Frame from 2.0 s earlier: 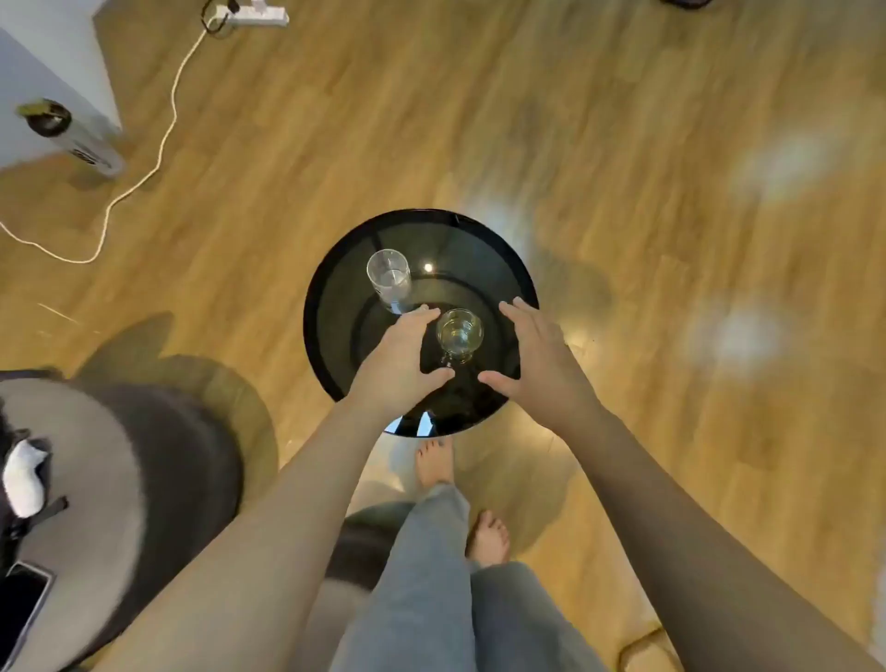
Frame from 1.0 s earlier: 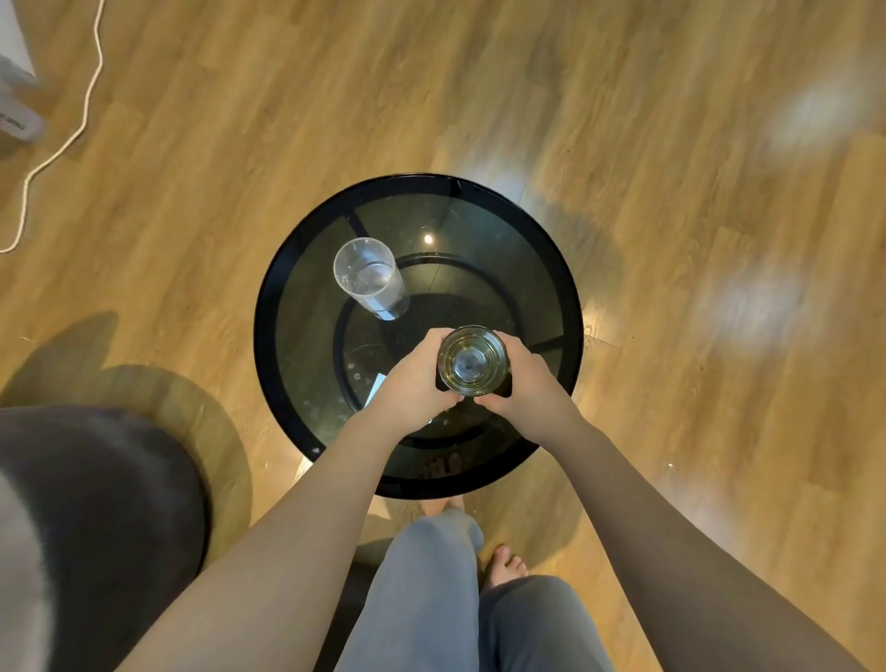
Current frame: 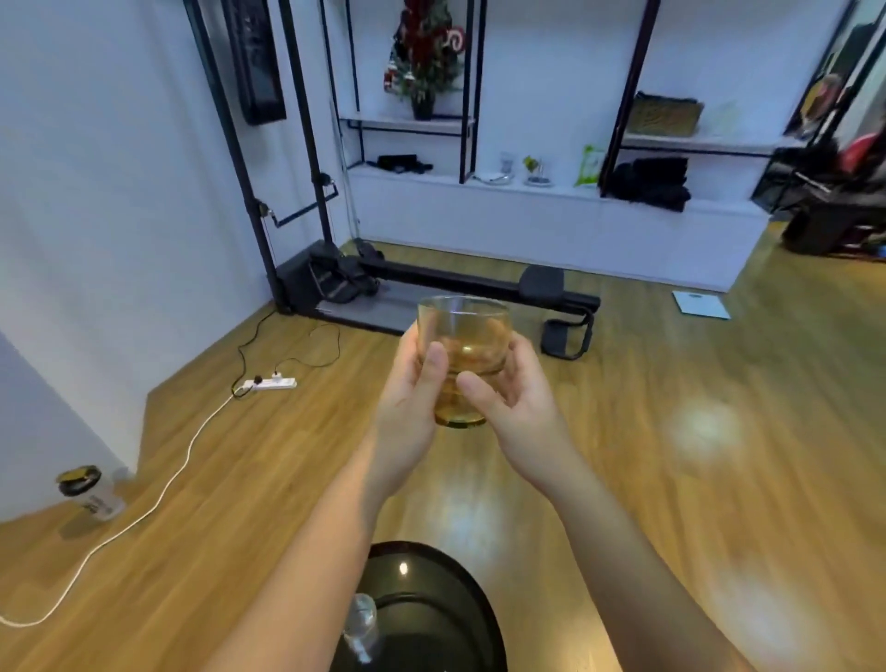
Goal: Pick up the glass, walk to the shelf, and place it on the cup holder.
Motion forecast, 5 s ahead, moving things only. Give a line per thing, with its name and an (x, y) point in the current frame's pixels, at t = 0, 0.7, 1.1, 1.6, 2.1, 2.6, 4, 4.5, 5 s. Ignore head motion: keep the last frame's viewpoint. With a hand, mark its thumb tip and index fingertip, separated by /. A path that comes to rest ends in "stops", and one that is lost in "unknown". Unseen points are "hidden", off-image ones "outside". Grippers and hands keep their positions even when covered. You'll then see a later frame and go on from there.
amber-tinted drinking glass: (464, 359) (724, 207) (734, 185) (728, 118) (739, 100) (721, 105) (626, 115) (584, 115) (568, 113)
left hand: (446, 343)/(458, 319) (730, 203)/(705, 201) (735, 181)/(696, 173) (724, 134)/(706, 114) (739, 117)/(722, 95) (720, 117)/(707, 101) (632, 111)/(618, 114) (588, 112)/(580, 111) (571, 112)/(561, 110)
right hand: (460, 374)/(476, 329) (741, 210)/(730, 191) (739, 192)/(748, 170) (728, 124)/(731, 120) (742, 102)/(743, 98) (721, 109)/(725, 103) (625, 117)/(625, 113) (590, 115)/(581, 122) (573, 112)/(564, 115)

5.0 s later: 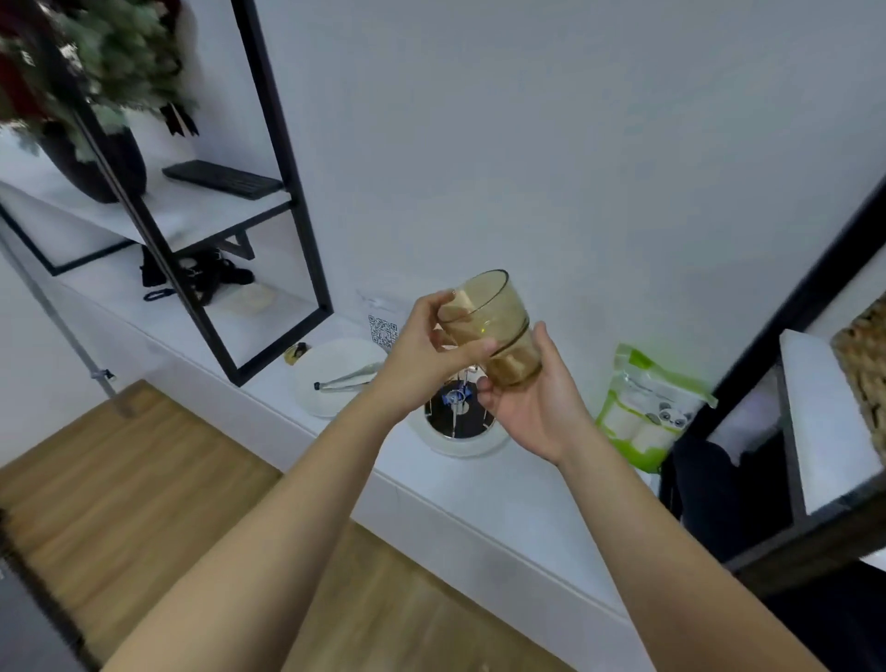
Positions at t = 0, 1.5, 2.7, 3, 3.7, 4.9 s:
amber-tinted drinking glass: (491, 330) (458, 381) (456, 393) (458, 395) (460, 408) (460, 409)
left hand: (495, 349)/(459, 301) (431, 366)/(438, 357) (436, 368)/(445, 362) (446, 385)/(460, 372) (450, 397)/(461, 388) (447, 404)/(459, 386)
right hand: (528, 320)/(471, 335) (446, 377)/(466, 351) (439, 387)/(466, 365) (438, 395)/(466, 375) (443, 404)/(465, 390) (445, 410)/(471, 392)

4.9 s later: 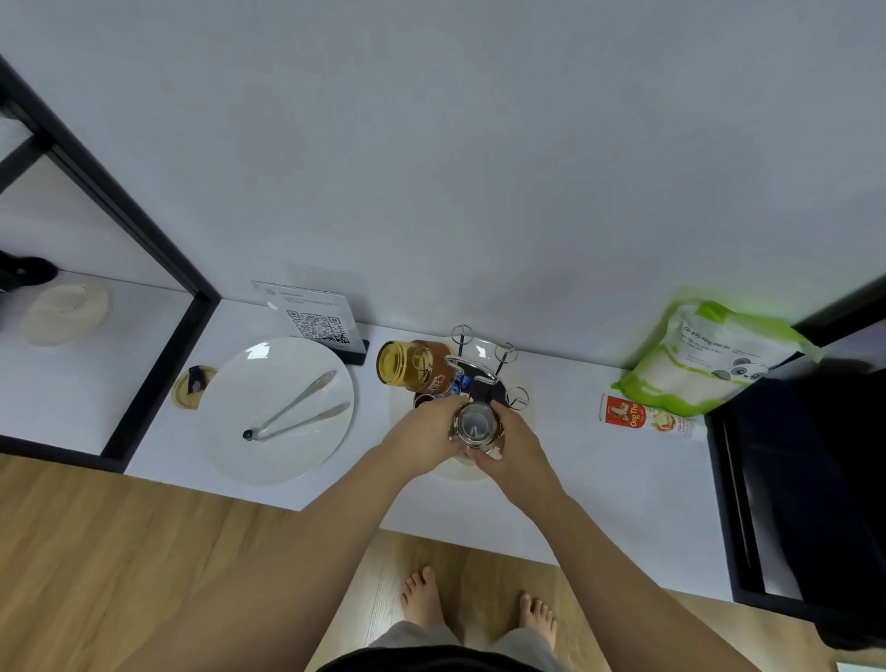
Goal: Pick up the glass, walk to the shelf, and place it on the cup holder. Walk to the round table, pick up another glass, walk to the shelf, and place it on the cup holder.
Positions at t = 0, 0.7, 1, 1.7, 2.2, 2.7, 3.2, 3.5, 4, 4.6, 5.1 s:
amber-tinted drinking glass: (476, 425) (477, 426) (482, 428) (487, 429) (485, 445) (485, 445) hidden hidden hidden hidden hidden
left hand: (469, 443)/(475, 406) (468, 445)/(474, 407) (471, 444)/(478, 405) (482, 437)/(484, 400) (592, 431)/(587, 406) unknown
right hand: (466, 449)/(489, 404) (466, 449)/(492, 404) (471, 451)/(498, 406) (489, 455)/(516, 411) (583, 457)/(593, 435) outside unknown

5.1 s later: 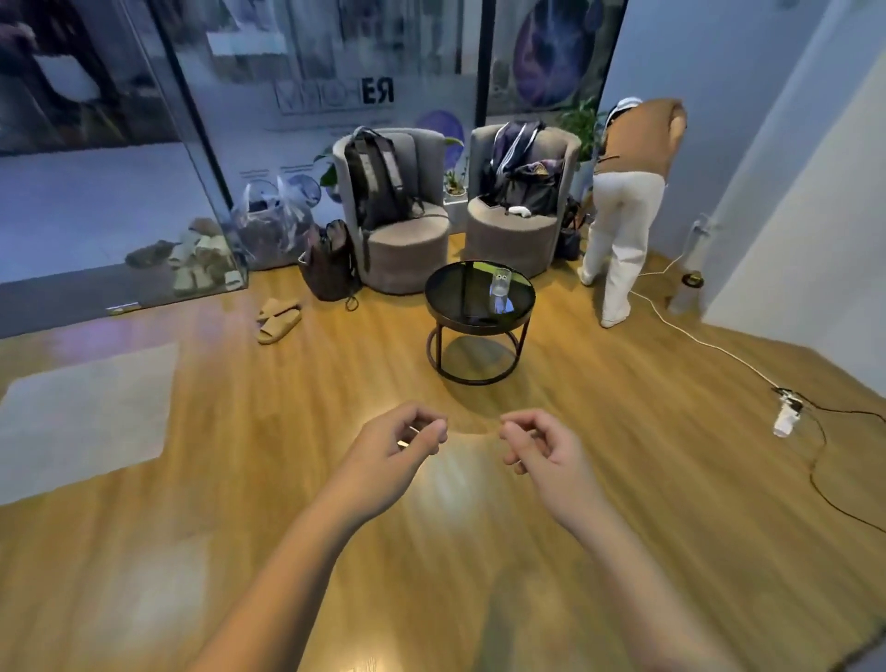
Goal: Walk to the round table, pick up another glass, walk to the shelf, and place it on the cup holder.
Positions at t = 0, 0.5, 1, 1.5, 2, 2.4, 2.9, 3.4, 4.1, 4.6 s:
clear glass with cartoon face: (500, 284) (500, 284) (500, 284) (500, 284) (500, 284) (502, 284) (504, 265) (539, 169) (618, 137) (685, 168)
left hand: (444, 421)/(449, 425) (455, 275)/(457, 270) (480, 216)/(480, 207) (496, 220)/(494, 213) (496, 259)/(497, 252) (497, 280)/(501, 267) (506, 256)/(507, 247) (539, 155)/(541, 154) (605, 134)/(615, 127) (646, 179)/(701, 141)
right hand: (508, 422)/(498, 418) (498, 294)/(497, 295) (506, 224)/(509, 222) (510, 229)/(518, 225) (501, 264)/(512, 259) (500, 282)/(513, 275) (500, 266)/(510, 260) (528, 164)/(550, 161) (603, 122)/(627, 128) (660, 144)/(711, 160)

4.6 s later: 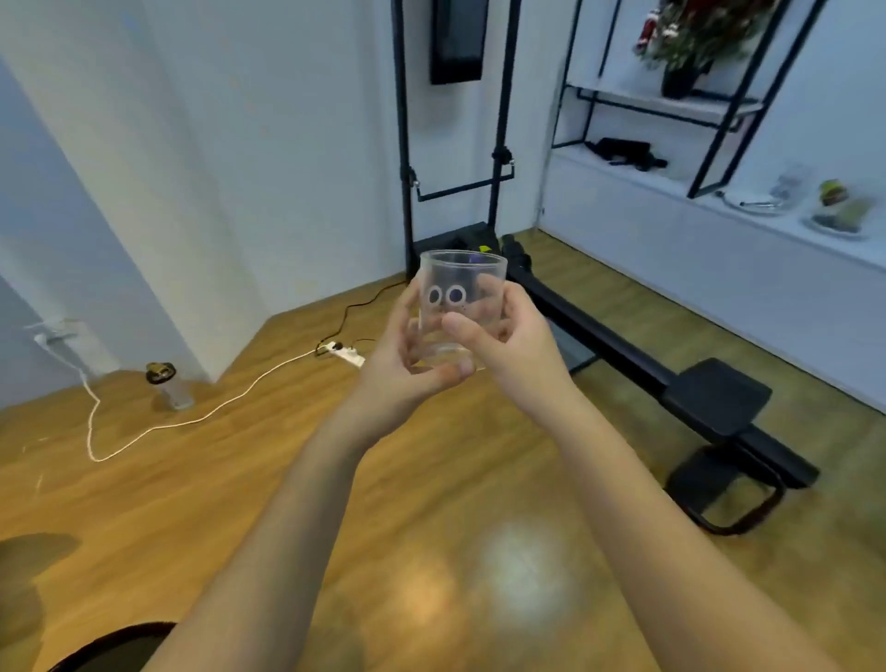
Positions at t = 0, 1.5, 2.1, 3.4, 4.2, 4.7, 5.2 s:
clear glass with cartoon face: (460, 308) outside outside outside outside outside outside
left hand: (474, 363)/(427, 268) outside outside outside outside outside outside
right hand: (446, 316)/(473, 276) outside outside outside outside outside (883, 180)/outside

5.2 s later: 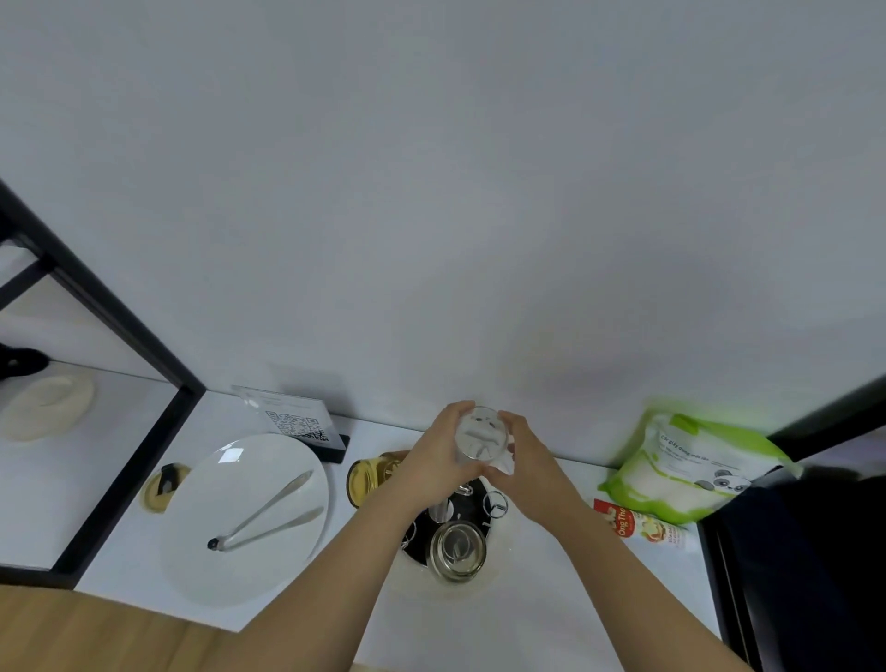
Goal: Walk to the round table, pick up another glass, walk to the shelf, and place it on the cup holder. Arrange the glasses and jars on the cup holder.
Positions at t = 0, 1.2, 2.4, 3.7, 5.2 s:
clear glass with cartoon face: (482, 438) (488, 460) (495, 462) (488, 461) (488, 461)
yellow-brown glass jar: (372, 479) (372, 479) (372, 479) (372, 479) (395, 465)
left hand: (486, 470)/(471, 408) (475, 483)/(472, 434) (483, 475)/(483, 446) (353, 503)/(338, 452) (401, 494)/(379, 435)
right hand: (478, 467)/(495, 416) (475, 484)/(487, 445) (484, 483)/(503, 448) (369, 501)/(375, 443) (397, 485)/(398, 445)

